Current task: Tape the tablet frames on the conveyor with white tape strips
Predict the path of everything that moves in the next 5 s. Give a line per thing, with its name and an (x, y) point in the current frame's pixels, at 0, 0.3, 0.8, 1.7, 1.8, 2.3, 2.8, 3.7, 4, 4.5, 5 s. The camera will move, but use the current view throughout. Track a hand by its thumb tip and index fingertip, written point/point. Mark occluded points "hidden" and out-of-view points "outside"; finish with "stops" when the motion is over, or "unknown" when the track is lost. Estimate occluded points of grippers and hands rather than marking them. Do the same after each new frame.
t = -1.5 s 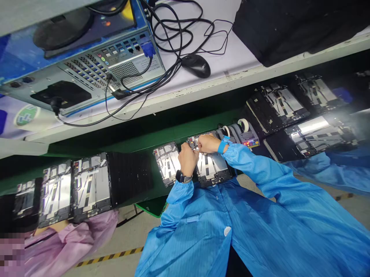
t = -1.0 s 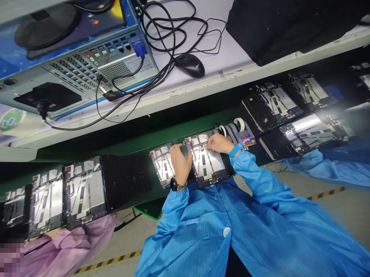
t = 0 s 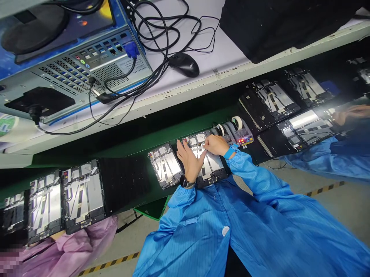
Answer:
white tape strip: hidden hidden hidden (246, 146) (246, 146) (251, 147) (250, 146) (210, 111) (203, 112) (199, 121) (199, 119)
left hand: (204, 151)/(185, 140) (205, 149)/(188, 137) (205, 148)/(187, 138) (189, 150)/(182, 144) (189, 151)/(183, 145) (185, 152)/(183, 148) (182, 151)/(176, 147) (209, 139)/(202, 128) (207, 140)/(203, 131) stops
right hand: (205, 145)/(207, 147) (204, 145)/(207, 148) (205, 145)/(207, 148) (252, 148)/(253, 152) (250, 146)/(252, 151) (249, 148)/(250, 149) (244, 147)/(250, 148) (210, 135)/(212, 112) (210, 136)/(207, 112) (211, 138)/(201, 122) (210, 138)/(201, 121)

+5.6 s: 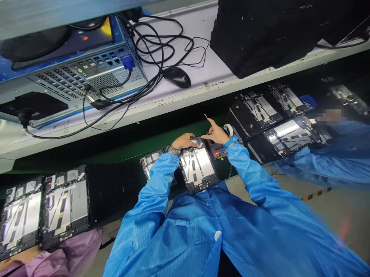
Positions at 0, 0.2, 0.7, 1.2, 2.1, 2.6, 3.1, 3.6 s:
white tape strip: (206, 116) (204, 123) (177, 138) (170, 136) (179, 154) stops
left hand: (199, 146)/(196, 138) (196, 142)/(194, 134) (174, 153)/(172, 146) (180, 152)/(176, 147) (178, 154)/(175, 143) (179, 153)/(180, 147) stops
right hand: (202, 138)/(207, 118) (200, 146)/(206, 124) (186, 155)/(179, 140) (184, 149)/(173, 137) (188, 157)/(180, 153) (191, 150)/(183, 152) (191, 149)/(183, 152) (188, 159)/(180, 154)

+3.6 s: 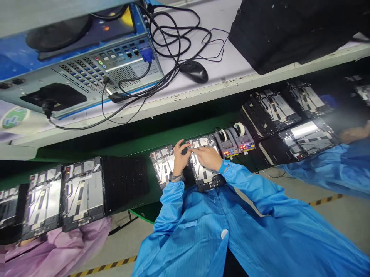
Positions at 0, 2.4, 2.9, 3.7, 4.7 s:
right hand: (199, 156)/(191, 151) (239, 161)/(239, 163) (230, 159)/(231, 158) (231, 158)/(233, 157) (237, 163)/(237, 164)

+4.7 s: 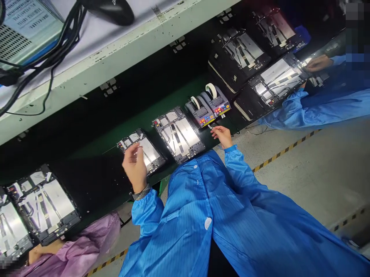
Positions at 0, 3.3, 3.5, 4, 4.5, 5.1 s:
white tape strip: (223, 116) (226, 117) (225, 116) (227, 116) (236, 116) (170, 81)
left hand: (143, 149)/(142, 144) (160, 186)/(168, 191) (163, 185)/(166, 183) (166, 147)/(166, 139) (186, 112)/(174, 102) (178, 116)/(173, 110)
right hand: (212, 128)/(213, 129) (224, 118)/(228, 118) (221, 118)/(227, 118) (222, 117)/(228, 117) (226, 120)/(235, 117) (178, 114)/(172, 84)

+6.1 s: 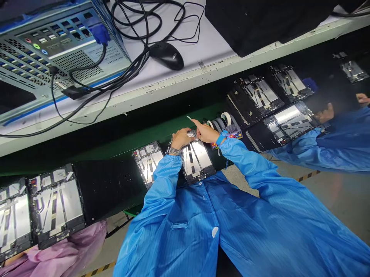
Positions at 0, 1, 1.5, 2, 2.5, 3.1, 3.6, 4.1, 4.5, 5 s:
white tape strip: (189, 118) (196, 118) (164, 132) (170, 128) (176, 146) (177, 145) (177, 144) (177, 142) hidden hidden
left hand: (197, 138)/(192, 131) (170, 137)/(170, 130) (176, 147)/(170, 141) (177, 145)/(172, 138) (176, 147)/(173, 139) (177, 147)/(177, 143) (177, 146)/(177, 143) (177, 145)/(177, 142) (179, 145)/(178, 142) (175, 143)/(174, 141)
right hand: (199, 137)/(191, 120) (194, 141)/(196, 121) (179, 143)/(167, 133) (181, 142)/(174, 130) (185, 150)/(178, 147) (187, 146)/(180, 147) (184, 151)/(178, 146) (188, 145)/(180, 141) (228, 148)/(226, 147) (219, 149)/(220, 151)

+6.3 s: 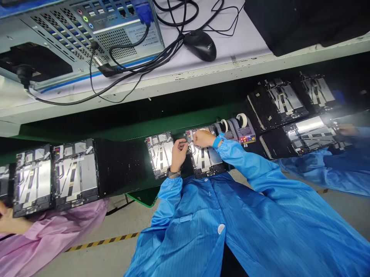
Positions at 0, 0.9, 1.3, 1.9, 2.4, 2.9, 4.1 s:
white tape strip: (193, 142) (192, 141) (199, 140) (205, 140) (204, 140) (205, 140) hidden
left hand: (188, 143)/(186, 141) (190, 145)/(187, 141) (190, 146)/(186, 140) (210, 161)/(210, 149) (209, 161)/(210, 149) (209, 160)/(210, 148) (194, 144)/(188, 138)
right hand: (195, 142)/(196, 145) (195, 143)/(196, 144) (202, 140)/(203, 143) (205, 141)/(207, 144) (207, 140)/(207, 143) (205, 140)/(210, 137) (217, 156)/(217, 148)

